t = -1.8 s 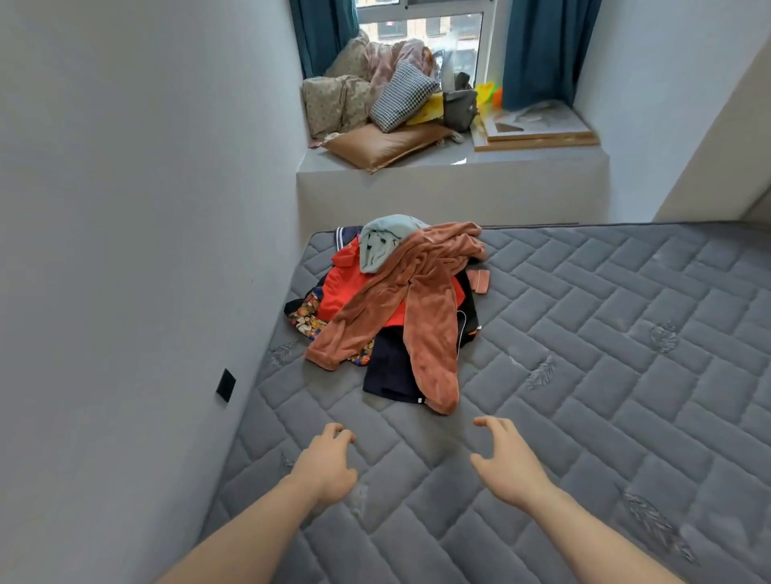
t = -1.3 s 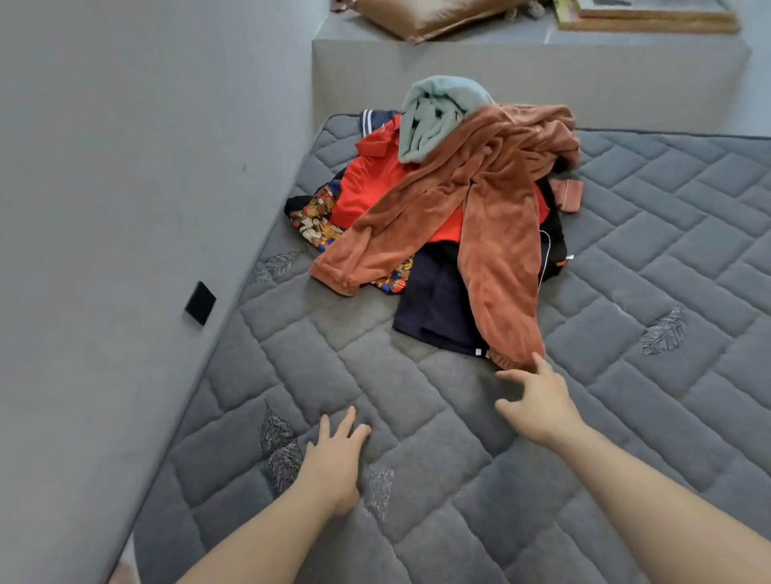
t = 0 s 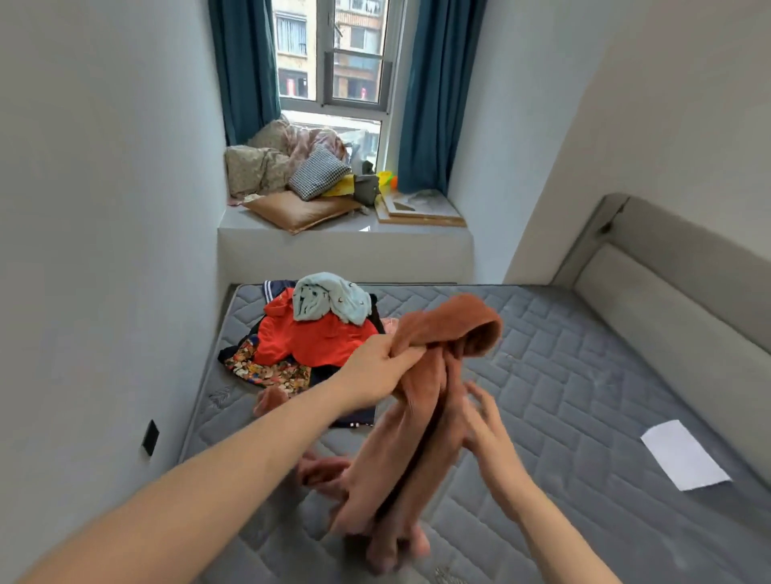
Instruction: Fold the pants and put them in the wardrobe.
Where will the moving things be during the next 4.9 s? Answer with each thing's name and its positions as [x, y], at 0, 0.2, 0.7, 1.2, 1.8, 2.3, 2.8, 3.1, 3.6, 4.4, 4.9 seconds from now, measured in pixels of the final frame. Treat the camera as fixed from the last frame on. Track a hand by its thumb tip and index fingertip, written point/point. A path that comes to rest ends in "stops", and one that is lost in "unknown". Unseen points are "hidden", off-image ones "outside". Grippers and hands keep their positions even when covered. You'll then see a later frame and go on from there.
rust-orange fleece pants: [416, 421] [419, 408] [393, 427] [402, 426] [367, 414] [378, 461] [367, 445] [365, 465] [356, 533] [406, 164] [393, 368]
left hand: [419, 351]/[418, 368] [439, 262]/[443, 281] [361, 568]/[349, 513] [368, 533]/[369, 473] [334, 365]/[350, 362] [395, 434]/[390, 407] [392, 482]/[364, 447] [306, 449]/[316, 437] [279, 514]/[276, 516] [297, 22]/[312, 0] [306, 411]/[287, 417]
right hand: [456, 392]/[455, 380] [393, 476]/[408, 474] [404, 353]/[400, 356] [422, 327]/[407, 325] [446, 382]/[449, 385] [420, 399]/[410, 402] [413, 365]/[389, 369] [437, 399]/[438, 399] [436, 505]/[444, 524] [549, 80]/[559, 45] [479, 389]/[471, 389]

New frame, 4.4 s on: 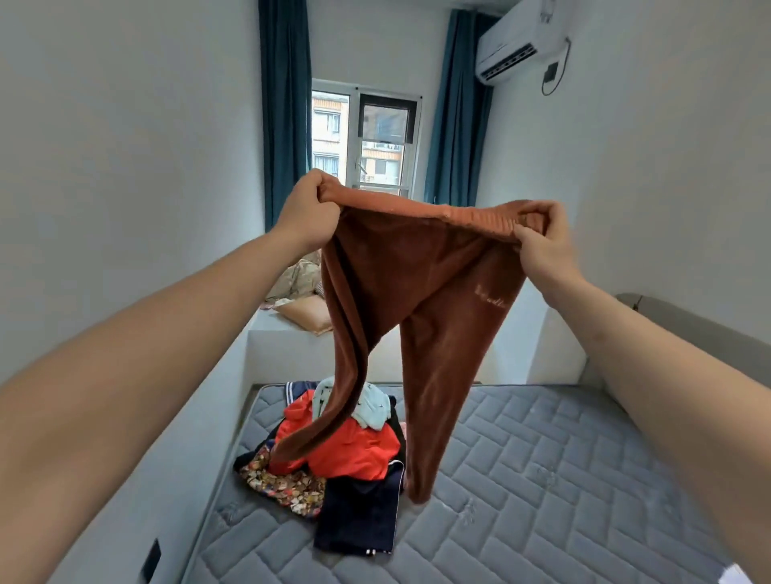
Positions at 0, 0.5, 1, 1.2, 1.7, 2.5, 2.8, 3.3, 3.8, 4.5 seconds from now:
rust-orange fleece pants: [416, 283] [411, 481] outside outside outside outside outside outside outside outside
left hand: [328, 208]/[339, 194] [318, 532]/[299, 538] outside outside outside outside outside outside outside outside
right hand: [518, 236]/[520, 215] [494, 510]/[486, 511] outside outside outside outside outside outside outside outside/[439, 578]

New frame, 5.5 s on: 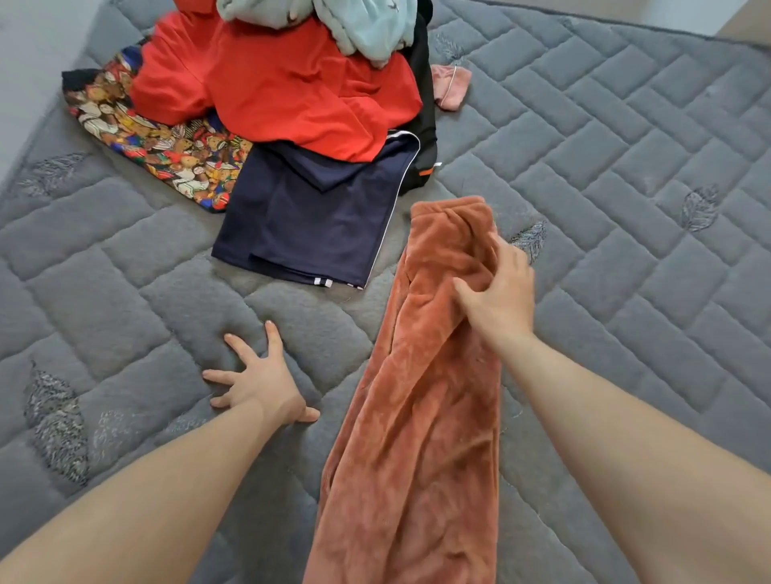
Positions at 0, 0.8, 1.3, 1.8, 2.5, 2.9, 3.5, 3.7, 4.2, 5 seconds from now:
rust-orange fleece pants: [422, 403] [426, 398] [415, 431] [406, 538] [397, 571] [395, 550] [407, 514] [415, 500] [404, 535] [380, 548]
left hand: [322, 414]/[267, 317] [322, 413]/[269, 316] [318, 416]/[274, 334] outside/[397, 581] [365, 519]/[361, 486] [391, 496]/[381, 388] [373, 456]/[385, 445] [358, 558]/[404, 516] outside outside/[397, 583]
right hand: [455, 278]/[486, 237] [453, 223]/[460, 229] [497, 290]/[502, 249] outside outside [461, 503]/[516, 426] [530, 500]/[542, 430] [579, 580]/[601, 531] outside outside

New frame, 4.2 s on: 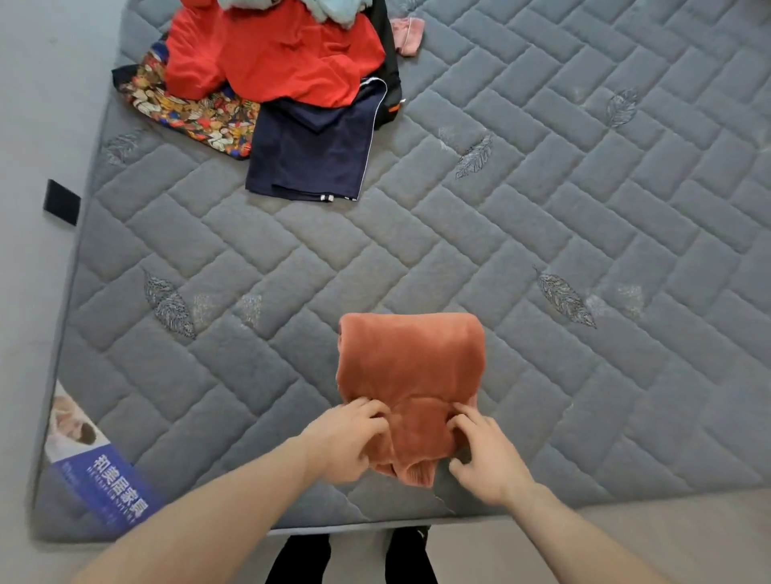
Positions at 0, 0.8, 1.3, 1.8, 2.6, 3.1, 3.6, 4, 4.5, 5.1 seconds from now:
rust-orange fleece pants: [412, 385] [422, 392] [401, 392] [424, 414] hidden hidden hidden hidden hidden hidden
left hand: [369, 448]/[384, 436] [414, 384]/[393, 347] [384, 371]/[349, 354] [398, 397]/[379, 368] unknown
right hand: [453, 458]/[445, 431] [437, 415]/[441, 422] [423, 386]/[451, 389] [459, 404]/[459, 408] unknown

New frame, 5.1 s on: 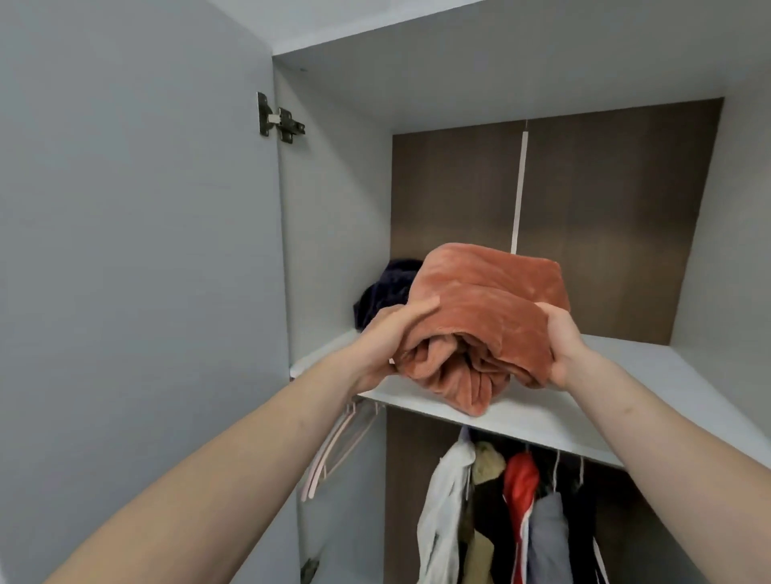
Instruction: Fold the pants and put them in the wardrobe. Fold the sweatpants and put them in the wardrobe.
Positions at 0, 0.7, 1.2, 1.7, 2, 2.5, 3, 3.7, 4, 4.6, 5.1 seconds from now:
rust-orange fleece pants: [482, 323] [519, 331] [529, 320] [513, 312] [514, 311] [456, 340] hidden hidden hidden hidden hidden
left hand: [440, 299]/[442, 316] [507, 318]/[501, 314] [501, 312]/[485, 304] [420, 370]/[406, 355] [404, 379]/[392, 364] [158, 563]/[165, 506] unknown
right hand: [520, 308]/[500, 312] [530, 309]/[550, 305] [502, 347]/[538, 309] [495, 335]/[519, 305] [486, 343]/[519, 310] [249, 497]/[249, 441] unknown

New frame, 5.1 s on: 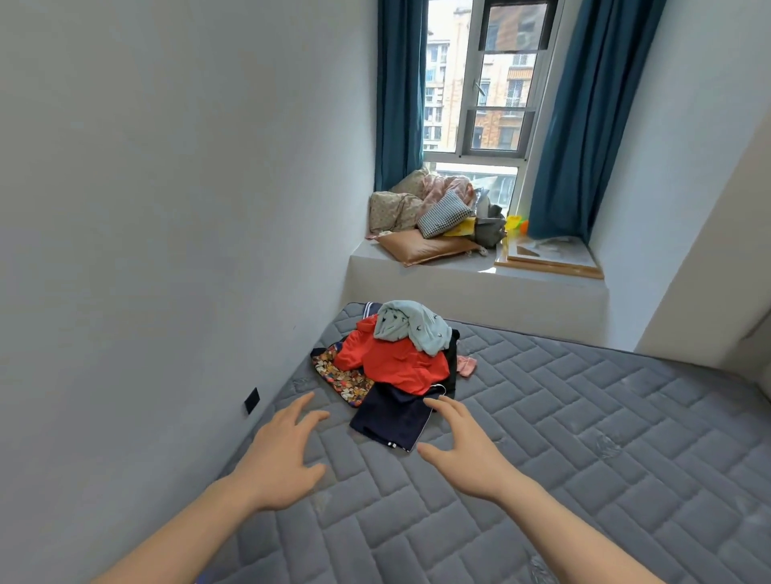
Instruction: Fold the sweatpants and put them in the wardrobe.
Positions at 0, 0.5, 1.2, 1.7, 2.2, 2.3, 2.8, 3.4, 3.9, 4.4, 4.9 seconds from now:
navy sweatpants with white stripes: [393, 415] [393, 415] [393, 415] [391, 412] [355, 428] [354, 424] [339, 408] [329, 376] [298, 365] [333, 386] [329, 393]
red shirt: [395, 361] [395, 361] [395, 361] [395, 361] [367, 361] [359, 357] [284, 351] [268, 465] outside stops
pale blue fleece garment: [412, 325] [412, 325] [412, 325] [412, 325] [389, 329] [385, 330] [354, 356] [340, 377] [321, 404] [321, 404] hidden
left hand: [325, 464]/[329, 411] [293, 425]/[299, 402] [306, 488]/[314, 453] [306, 493]/[315, 452] [305, 483]/[308, 459] [305, 479]/[310, 454] [318, 440]/[332, 417] [325, 315]/[319, 328] [332, 230]/[335, 242] [305, 303]/[304, 311] [315, 502]/[323, 422]
right hand: [419, 443]/[424, 398] [373, 428]/[387, 404] [374, 460]/[387, 440] [383, 443]/[393, 438] [360, 467]/[365, 472] [362, 458]/[366, 462] [357, 382]/[350, 388] [424, 259]/[411, 262] [240, 460]/[272, 433] [353, 346]/[342, 358] [344, 356]/[358, 349]

